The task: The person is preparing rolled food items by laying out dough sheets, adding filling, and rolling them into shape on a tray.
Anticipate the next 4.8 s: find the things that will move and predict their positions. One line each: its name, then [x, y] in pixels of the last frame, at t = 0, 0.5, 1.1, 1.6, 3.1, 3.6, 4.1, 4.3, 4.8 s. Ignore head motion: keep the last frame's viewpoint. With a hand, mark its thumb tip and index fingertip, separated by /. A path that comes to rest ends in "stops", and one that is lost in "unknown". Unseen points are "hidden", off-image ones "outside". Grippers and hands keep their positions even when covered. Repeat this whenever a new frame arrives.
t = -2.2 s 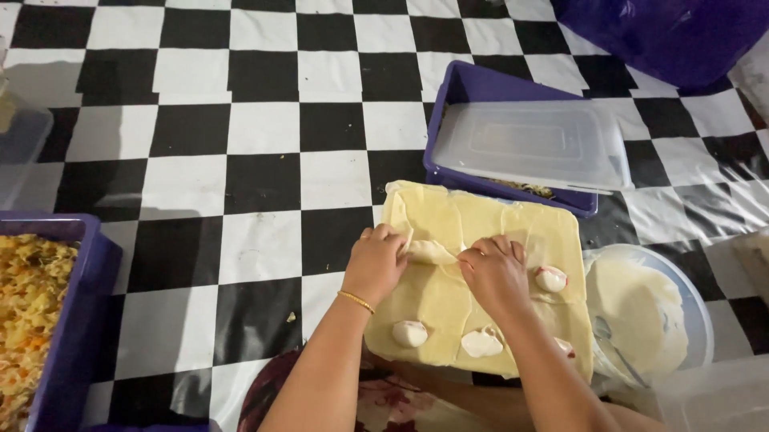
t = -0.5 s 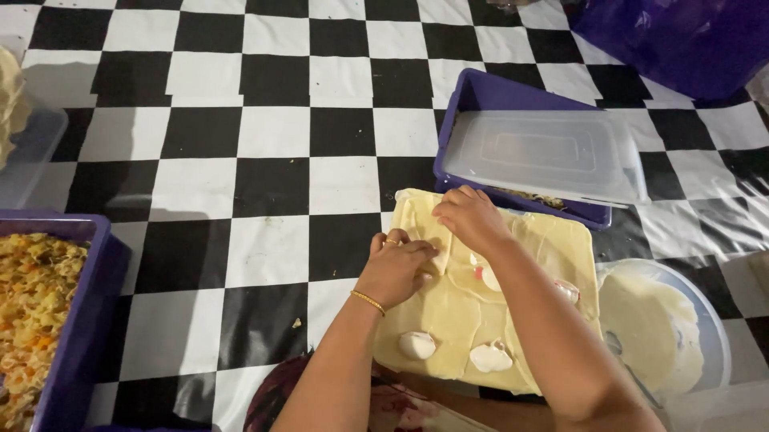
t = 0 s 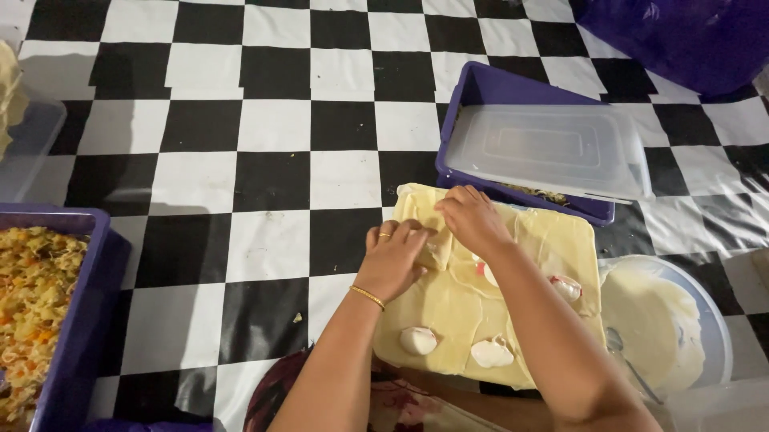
yellow filled dough wrapper: [427, 234] [434, 231] [439, 208] [437, 194] [434, 263] [430, 291] outside outside outside
left hand: [425, 272]/[428, 242] [422, 242]/[415, 232] [418, 215]/[418, 203] [424, 213]/[425, 201] [406, 194]/[461, 204] [388, 214]/[469, 222] [511, 375]/outside outside [422, 365]/[422, 366]
right hand: [443, 212]/[445, 212] [446, 258]/[446, 240] [460, 223]/[458, 216] [449, 223]/[444, 200] [437, 231]/[438, 203] [427, 295]/[456, 221] outside/[582, 426] outside outside

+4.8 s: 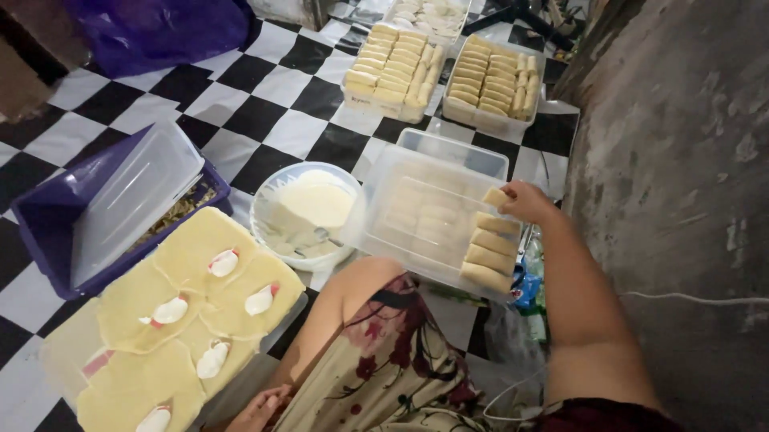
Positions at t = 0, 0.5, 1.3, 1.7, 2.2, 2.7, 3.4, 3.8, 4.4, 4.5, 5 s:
yellow filled dough wrapper: [497, 198] [498, 215] [497, 238] [497, 238] [497, 238] [497, 238] hidden hidden hidden hidden hidden
yellow filled dough wrapper: [135, 396] [135, 396] [135, 396] [135, 396] [135, 396] [135, 396] outside outside outside outside outside
left hand: [273, 393]/[287, 389] [260, 395]/[274, 391] [290, 400]/[288, 390] [275, 408]/[277, 416] [258, 423]/[267, 430] [236, 428]/[246, 424] outside outside outside outside outside
right hand: [503, 211]/[499, 197] [503, 223]/[499, 213] [533, 160]/[526, 150] [503, 208]/[501, 188] [393, 253]/[390, 227] [273, 243]/[279, 231] [208, 428]/[196, 414] [178, 430]/[186, 420] outside outside [157, 417]/[118, 428]

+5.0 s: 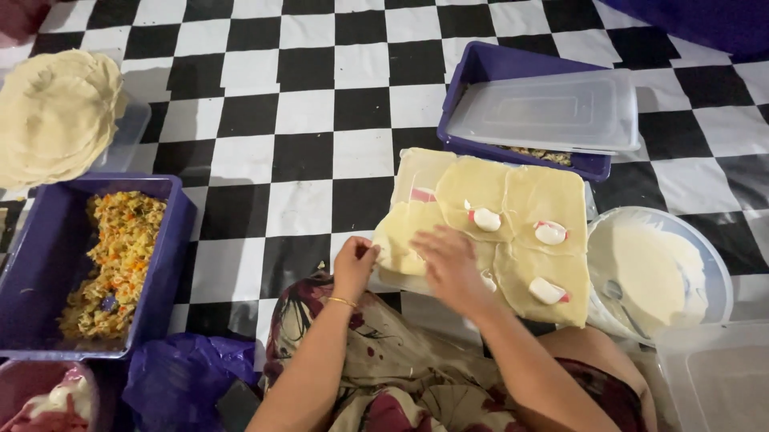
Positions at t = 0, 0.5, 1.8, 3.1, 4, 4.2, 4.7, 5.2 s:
yellow filled dough wrapper: [547, 212] [547, 212] [547, 212] [515, 242] [510, 233] [512, 226] [525, 238] [528, 236]
yellow filled dough wrapper: [405, 242] [431, 256] stops
translucent plastic work tray: [485, 235] [485, 235] [483, 246] [446, 256] stops
left hand: [377, 250]/[372, 249] [406, 257]/[409, 251] [369, 217]/[384, 216] [486, 275]/[483, 268] [489, 240]/[486, 237] [473, 236]/[471, 233] [495, 248]/[498, 247] [501, 261]/[507, 257]
right hand: [428, 265]/[412, 244] [589, 275]/[594, 286] [570, 224]/[598, 223] [537, 285]/[543, 288] [511, 264]/[510, 253] [507, 258]/[496, 247] [563, 278]/[560, 257] [555, 251]/[557, 256]

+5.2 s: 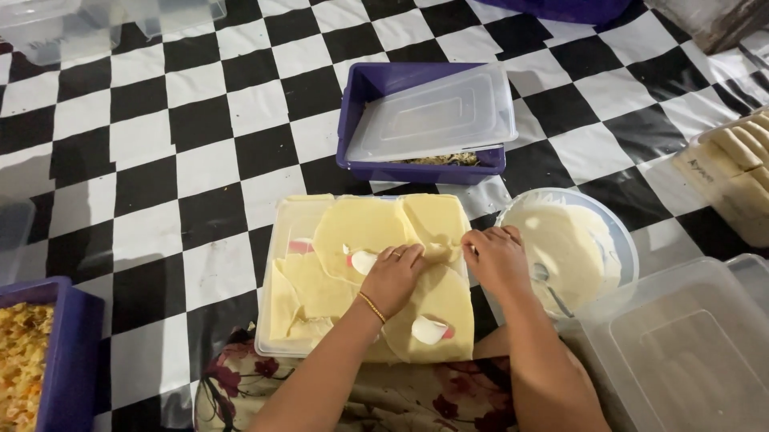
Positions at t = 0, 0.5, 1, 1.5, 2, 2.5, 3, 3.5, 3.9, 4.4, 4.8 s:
yellow filled dough wrapper: [436, 236] [430, 235] [431, 230] [430, 226] [429, 222] [427, 234] [426, 227] [425, 213] [422, 206] [431, 213] [433, 197]
left hand: [417, 268]/[422, 263] [424, 269]/[420, 245] [422, 263]/[424, 240] [444, 289]/[446, 257] [446, 293]/[447, 250] [419, 267]/[419, 253] [415, 237]/[411, 229] [410, 220]/[411, 211] [413, 216]/[416, 206] [421, 240]/[417, 210] [422, 197]/[425, 198]
right hand: [468, 243]/[470, 247] [442, 249]/[438, 251] [452, 245]/[433, 224] [455, 211]/[453, 206] [461, 201]/[448, 192] [437, 266]/[434, 243] [438, 242]/[438, 231] [442, 224]/[439, 214] [439, 223]/[432, 205] [448, 231]/[442, 214] [452, 198]/[443, 193]

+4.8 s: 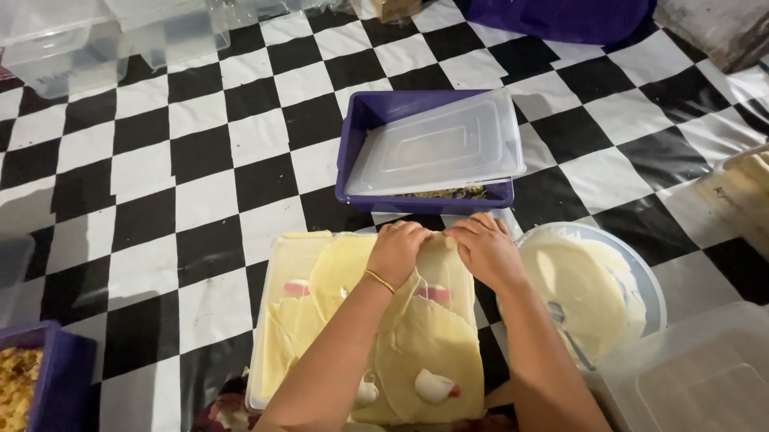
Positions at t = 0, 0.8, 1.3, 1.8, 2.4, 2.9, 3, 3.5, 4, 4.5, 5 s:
yellow filled dough wrapper: [439, 242] [431, 331] outside outside outside outside outside hidden hidden hidden hidden
yellow filled dough wrapper: [338, 274] [338, 274] [338, 274] [338, 274] [338, 274] [338, 274] [338, 274] [384, 297] [391, 285] [372, 275] [378, 286]
left hand: [427, 238]/[430, 237] [380, 272]/[447, 278] [294, 351]/[396, 317] [423, 417]/[449, 365] [327, 339]/[334, 324] [317, 344]/[322, 325] [325, 328]/[319, 303] [376, 327]/[369, 331] [372, 297]/[371, 301] [359, 289]/[362, 285] [350, 298]/[359, 296]
right hand: [459, 240]/[450, 235] [452, 266]/[432, 253] outside/[394, 332] outside/[569, 383] outside outside outside [419, 340]/[419, 331] [431, 291]/[430, 288] [369, 313]/[364, 307] [417, 290]/[405, 278]

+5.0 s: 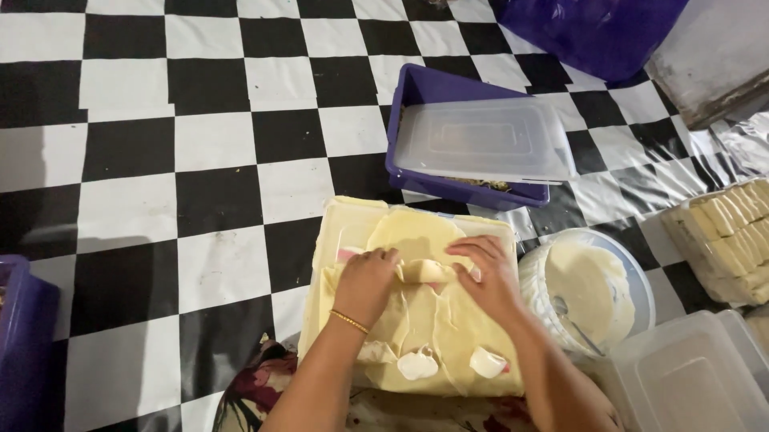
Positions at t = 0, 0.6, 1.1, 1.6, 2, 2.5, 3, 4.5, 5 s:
yellow filled dough wrapper: [421, 258] [434, 259] [419, 253] [420, 251] [421, 239] [416, 230] [416, 220] [606, 410] outside
left hand: [384, 266]/[391, 265] [413, 279]/[410, 259] [410, 274]/[408, 259] [411, 269]/[415, 267] [404, 237]/[404, 239] [394, 230]/[397, 221] [398, 227]/[395, 207] outside/[585, 386] outside/[503, 376]
right hand: [455, 266]/[447, 253] [456, 271]/[449, 266] [438, 276]/[432, 257] [429, 278]/[429, 260] [432, 261]/[427, 248] [431, 235]/[429, 230] [438, 232]/[427, 211] [575, 406]/[586, 352] outside

